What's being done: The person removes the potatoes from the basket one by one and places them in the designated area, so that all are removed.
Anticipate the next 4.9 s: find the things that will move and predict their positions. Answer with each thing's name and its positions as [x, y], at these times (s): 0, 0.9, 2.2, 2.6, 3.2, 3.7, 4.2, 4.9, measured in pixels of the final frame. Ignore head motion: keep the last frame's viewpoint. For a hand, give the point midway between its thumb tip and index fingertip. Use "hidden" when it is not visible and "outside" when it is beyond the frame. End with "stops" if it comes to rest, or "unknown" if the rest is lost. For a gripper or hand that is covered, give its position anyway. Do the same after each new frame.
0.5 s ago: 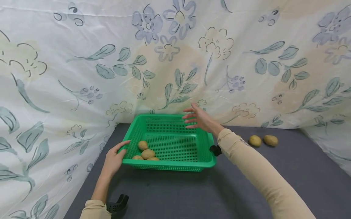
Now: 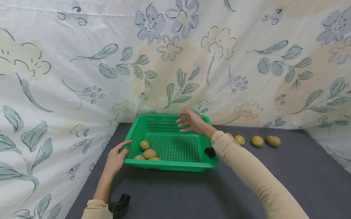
right hand: [181, 110] [165, 120] [149, 140] [148, 144] [149, 147] [148, 151] [148, 152] [150, 149]

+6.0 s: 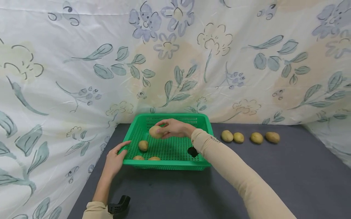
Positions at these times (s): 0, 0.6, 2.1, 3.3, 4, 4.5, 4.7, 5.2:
light brown potato: [156, 132] [168, 121] [211, 110] [228, 132] [230, 145] [230, 147] stops
right hand: [157, 129] [170, 117] [214, 107] [232, 129] [234, 142] [233, 145] stops

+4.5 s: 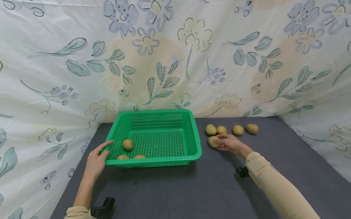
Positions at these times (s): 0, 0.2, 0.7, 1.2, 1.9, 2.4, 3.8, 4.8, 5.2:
right hand: [216, 139] [216, 140] [217, 140] [224, 137] [242, 136] [243, 128] [216, 108] [191, 107] [181, 110]

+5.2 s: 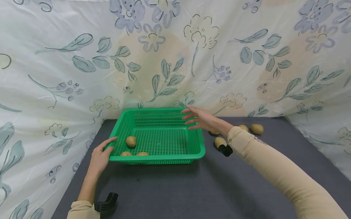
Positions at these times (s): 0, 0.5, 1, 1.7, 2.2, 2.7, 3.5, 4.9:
right hand: [186, 109] [175, 112] [163, 115] [151, 121] [142, 126] [139, 133] [134, 149] [136, 156]

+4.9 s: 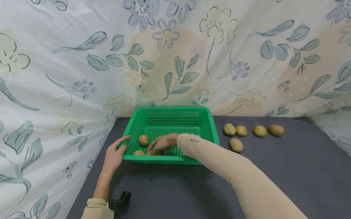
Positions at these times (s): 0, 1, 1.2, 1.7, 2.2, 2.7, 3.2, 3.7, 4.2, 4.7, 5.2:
yellowish brown potato: [154, 153] [168, 115] [172, 113] [183, 110] [196, 107] [213, 110] [227, 117] [240, 126] [249, 142] [249, 144] [248, 145]
right hand: [149, 156] [166, 111] [172, 108] [184, 105] [199, 101] [215, 105] [230, 113] [243, 121] [251, 135] [250, 139] [249, 141]

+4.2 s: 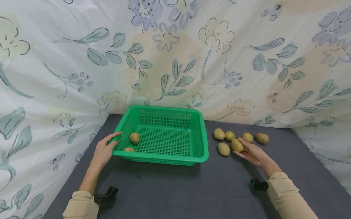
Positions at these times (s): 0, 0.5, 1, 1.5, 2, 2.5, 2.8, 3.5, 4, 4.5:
right hand: [239, 140] [237, 143] [237, 145] [242, 144] [240, 144] [243, 142] [246, 140] [244, 114] [226, 100] [209, 94]

